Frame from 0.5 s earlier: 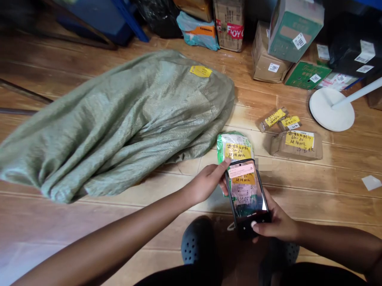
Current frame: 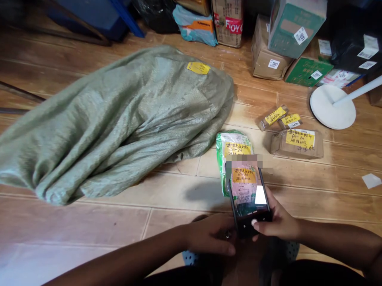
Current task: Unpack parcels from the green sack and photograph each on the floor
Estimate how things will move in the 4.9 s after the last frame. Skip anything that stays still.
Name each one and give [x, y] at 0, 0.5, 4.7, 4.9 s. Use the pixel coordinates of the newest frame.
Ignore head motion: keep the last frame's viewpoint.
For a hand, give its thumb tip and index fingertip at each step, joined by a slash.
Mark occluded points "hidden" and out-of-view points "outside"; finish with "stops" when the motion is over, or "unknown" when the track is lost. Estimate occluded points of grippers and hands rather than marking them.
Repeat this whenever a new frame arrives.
black smartphone: [248, 198] [249, 199] [267, 216] [263, 214]
small box with white label: hidden hidden [210, 206] [221, 167]
left hand: [235, 264]/[247, 245] [243, 257]/[254, 247] [215, 208]/[209, 190] [236, 182]/[215, 167]
right hand: [251, 232]/[247, 183] [250, 230]/[248, 182] [279, 236]/[262, 199] [279, 237]/[259, 195]

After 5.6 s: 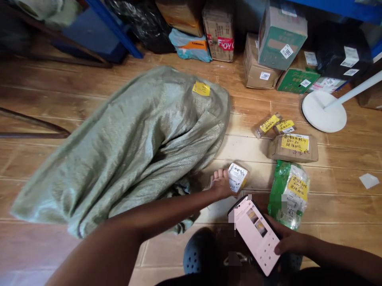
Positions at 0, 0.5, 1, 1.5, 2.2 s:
black smartphone: [256, 235] [263, 233] [257, 215] [241, 210] [237, 213]
small box with white label: [236, 178] [227, 173] [220, 172] stops
left hand: [235, 194]/[226, 170] [229, 178]/[243, 180] outside outside/[252, 277] outside/[254, 279]
right hand: [278, 259]/[251, 215] [282, 255]/[257, 215] [272, 232]/[252, 198] [242, 234]/[240, 197] [238, 240]/[236, 201]

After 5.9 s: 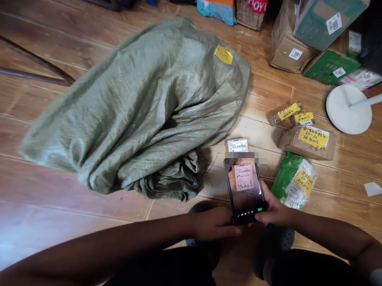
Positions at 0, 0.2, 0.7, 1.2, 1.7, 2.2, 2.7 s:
black smartphone: [245, 191] [246, 192] [248, 193] [251, 197] [270, 208] [294, 204] [306, 203]
small box with white label: [238, 149] [238, 149] [238, 149] [238, 149] [247, 155] [259, 156] [259, 156]
slim brown parcel with yellow label: [285, 113] [285, 113] [285, 113] [285, 113] [285, 113] [285, 113] [306, 104]
right hand: [252, 221]/[245, 177] [258, 225]/[246, 178] [256, 222]/[246, 179] [267, 221]/[250, 185] [282, 227]/[266, 192] [307, 225]/[290, 189] [316, 219]/[304, 190]

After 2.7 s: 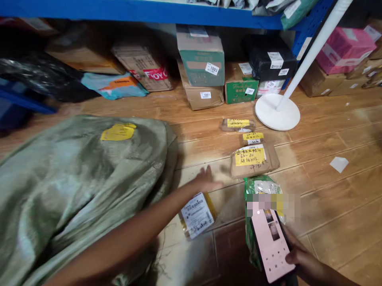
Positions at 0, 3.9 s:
green woven sack: [81, 195] [126, 192]
left hand: [217, 202]/[206, 176] outside
right hand: [287, 265]/[267, 226] outside

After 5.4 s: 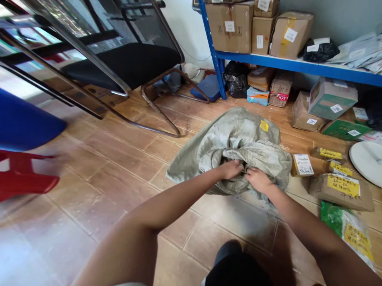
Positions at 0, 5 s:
green woven sack: [233, 151] [246, 191]
right hand: [246, 183]/[244, 181] [272, 155]/[272, 153]

